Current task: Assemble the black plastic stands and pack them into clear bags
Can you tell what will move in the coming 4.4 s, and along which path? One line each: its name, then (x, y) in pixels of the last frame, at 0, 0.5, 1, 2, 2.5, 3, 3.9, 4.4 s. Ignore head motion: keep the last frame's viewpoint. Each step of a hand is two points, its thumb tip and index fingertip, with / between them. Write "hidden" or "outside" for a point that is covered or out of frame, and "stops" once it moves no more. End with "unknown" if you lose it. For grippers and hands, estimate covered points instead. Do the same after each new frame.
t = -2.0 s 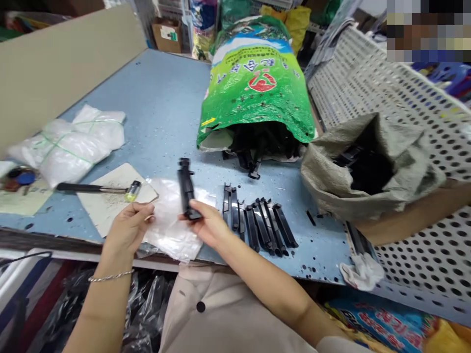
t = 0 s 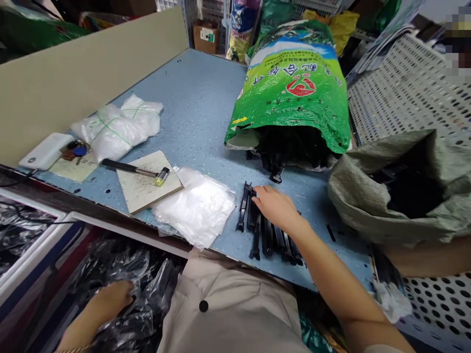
black plastic stand: (247, 207) (242, 206) (211, 198) (211, 221) (182, 248) hidden hidden hidden
black plastic stand: (261, 236) (261, 236) (261, 236) (261, 236) (261, 236) (258, 226) (222, 195) (213, 192)
clear plastic bag: (197, 206) (201, 205) (195, 210) (198, 222) (179, 220) (152, 291) hidden hidden
clear plastic bag: hidden hidden hidden hidden hidden (198, 204) (197, 209) (199, 216)
left hand: (133, 295)/(133, 295) (207, 210)/(206, 216) (203, 209)/(192, 210) (178, 203)/(188, 189) (182, 261)/(192, 243) (151, 307)/(139, 315) (200, 200)/(194, 203) (203, 209)/(196, 195)
right hand: (259, 198)/(256, 194) (250, 211)/(255, 213) (211, 207)/(212, 209) (219, 223)/(217, 229) (204, 247)/(196, 242) (261, 241)/(271, 239) (221, 208)/(215, 207) (213, 207)/(210, 206)

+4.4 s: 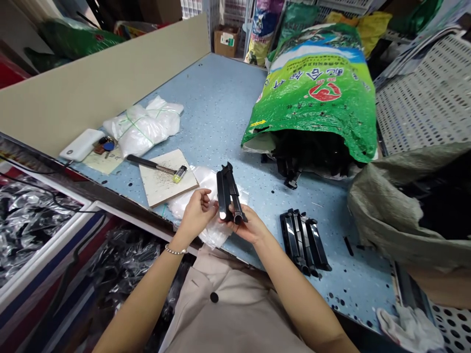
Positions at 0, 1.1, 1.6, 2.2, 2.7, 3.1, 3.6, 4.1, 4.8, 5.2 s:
black plastic stand: (230, 193) (230, 189) (230, 216) (193, 274) hidden hidden hidden hidden hidden hidden
black plastic stand: (294, 239) (294, 239) (294, 239) (294, 239) (277, 247) (265, 233) (247, 200) (240, 199) (159, 284) hidden
clear plastic bag: (211, 216) (209, 208) (210, 214) (186, 245) hidden hidden hidden hidden hidden hidden
clear plastic bag: hidden hidden hidden hidden (211, 205) (214, 203) (212, 208) (210, 208) (155, 268) (172, 276)
left hand: (217, 208)/(211, 195) (191, 205)/(199, 207) (193, 212)/(203, 206) (188, 283)/(201, 261) unknown
right hand: (228, 208)/(224, 207) (231, 201)/(231, 202) (234, 227)/(225, 230) (234, 255)/(223, 242) (287, 230)/(270, 228) (284, 235)/(278, 229) (246, 212)/(238, 213) (239, 215)/(236, 218) (272, 237)/(266, 227) (312, 255)/(311, 251)

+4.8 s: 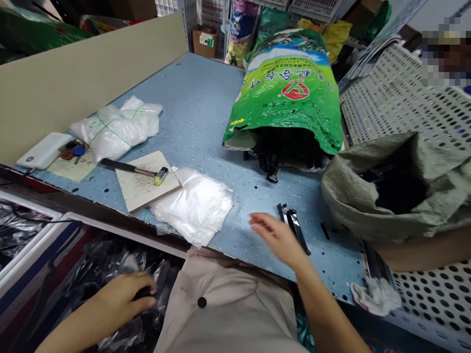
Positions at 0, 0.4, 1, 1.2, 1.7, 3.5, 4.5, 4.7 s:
black plastic stand: (294, 228) (290, 231) (234, 208) (224, 194) (217, 186) hidden hidden hidden
black plastic stand: hidden hidden hidden hidden hidden (280, 184) (269, 222) (251, 235)
clear plastic bag: (140, 275) (159, 281) hidden hidden hidden hidden hidden hidden
left hand: (154, 297)/(156, 294) (166, 285)/(153, 296) (202, 199)/(195, 204) (201, 201)/(191, 204) (180, 201)/(191, 197) (207, 263)/(203, 272) (263, 216)/(261, 202) (248, 222)/(256, 248)
right hand: (255, 229)/(250, 220) (294, 242)/(294, 239) (239, 221)/(235, 221) (228, 210)/(223, 209) (219, 201)/(216, 202) (273, 208)/(272, 196) (275, 211)/(273, 206) (274, 230)/(272, 229)

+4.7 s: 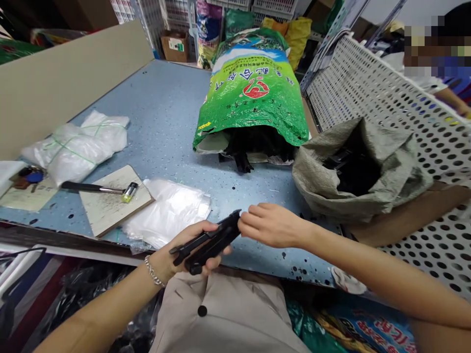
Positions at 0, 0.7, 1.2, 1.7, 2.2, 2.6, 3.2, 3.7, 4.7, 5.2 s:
black plastic stand: (208, 244) (201, 234) (188, 245) (194, 216) (240, 232) (266, 241) stops
black plastic stand: hidden hidden hidden hidden hidden (234, 185) (227, 217) (214, 225) (212, 208) (232, 232)
left hand: (218, 228)/(227, 253) (212, 226)/(207, 202) (201, 224)/(214, 245) (206, 209)/(197, 189) unknown
right hand: (244, 232)/(243, 230) (223, 204)/(222, 208) (224, 224)/(228, 219) (222, 209)/(220, 216) (236, 176)/(237, 175) (246, 204)/(244, 193) (236, 185)/(236, 199) (232, 204)/(240, 210) (221, 237)/(228, 235) (246, 163)/(245, 159)

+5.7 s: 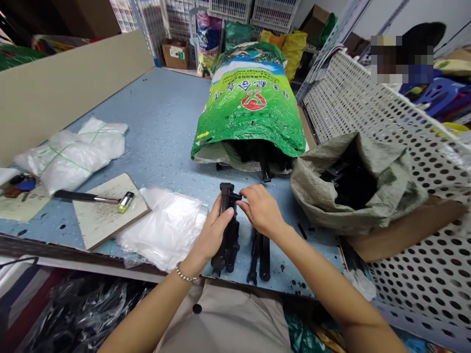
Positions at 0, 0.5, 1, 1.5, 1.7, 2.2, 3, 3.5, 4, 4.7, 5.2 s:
black plastic stand: (260, 255) (260, 255) (260, 255) (260, 255) (260, 255) (260, 255) (260, 255) (260, 255) (260, 255) (270, 248) (275, 227)
black plastic stand: (224, 226) (211, 217) (225, 244) (231, 250) stops
black plastic stand: (265, 167) (265, 167) (264, 165) (224, 228) (219, 227) (205, 232) (221, 235) (229, 212) stops
black plastic stand: hidden hidden hidden hidden hidden hidden (209, 165) (204, 173) (211, 237) (202, 239) (212, 228)
left hand: (231, 210)/(231, 195) (215, 202)/(218, 202) (231, 225)/(226, 210) (233, 215)/(226, 197) (228, 212)/(221, 194) (210, 219)/(205, 208) (216, 231)/(216, 219) (196, 210)/(198, 200) (221, 220)/(221, 208) (214, 225)/(212, 216) unknown
right hand: (237, 204)/(238, 203) (220, 244)/(226, 244) (266, 184)/(266, 175) (235, 204)/(237, 203) (235, 205)/(235, 212) (222, 196)/(221, 198) (211, 167)/(219, 162) (216, 180)/(216, 186) (223, 203)/(225, 204) (258, 244)/(260, 234) (225, 251)/(227, 225)

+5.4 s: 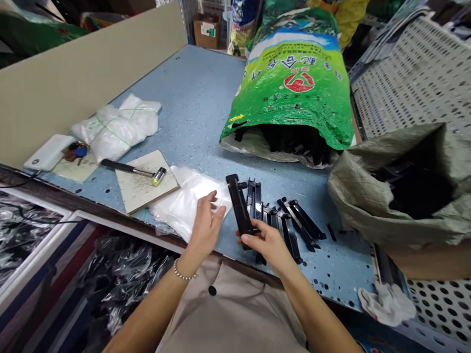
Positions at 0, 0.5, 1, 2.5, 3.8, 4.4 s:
black plastic stand: (255, 200) (255, 200) (255, 200) (249, 199) (225, 221) (203, 194)
black plastic stand: (241, 210) (232, 205) (214, 221) hidden hidden hidden
clear plastic bag: (188, 201) (196, 206) (196, 206) (154, 283) hidden hidden
clear plastic bag: hidden hidden hidden (197, 205) (197, 208) (197, 216)
left hand: (221, 208)/(217, 195) (196, 200)/(190, 206) (180, 201)/(187, 201) (151, 280)/(136, 294) (182, 208)/(191, 206) (193, 206)/(185, 202)
right hand: (240, 239)/(239, 227) (236, 229)/(231, 224) (228, 228)/(211, 241) (254, 205)/(257, 195) (225, 230)/(223, 232) (208, 204)/(207, 203)

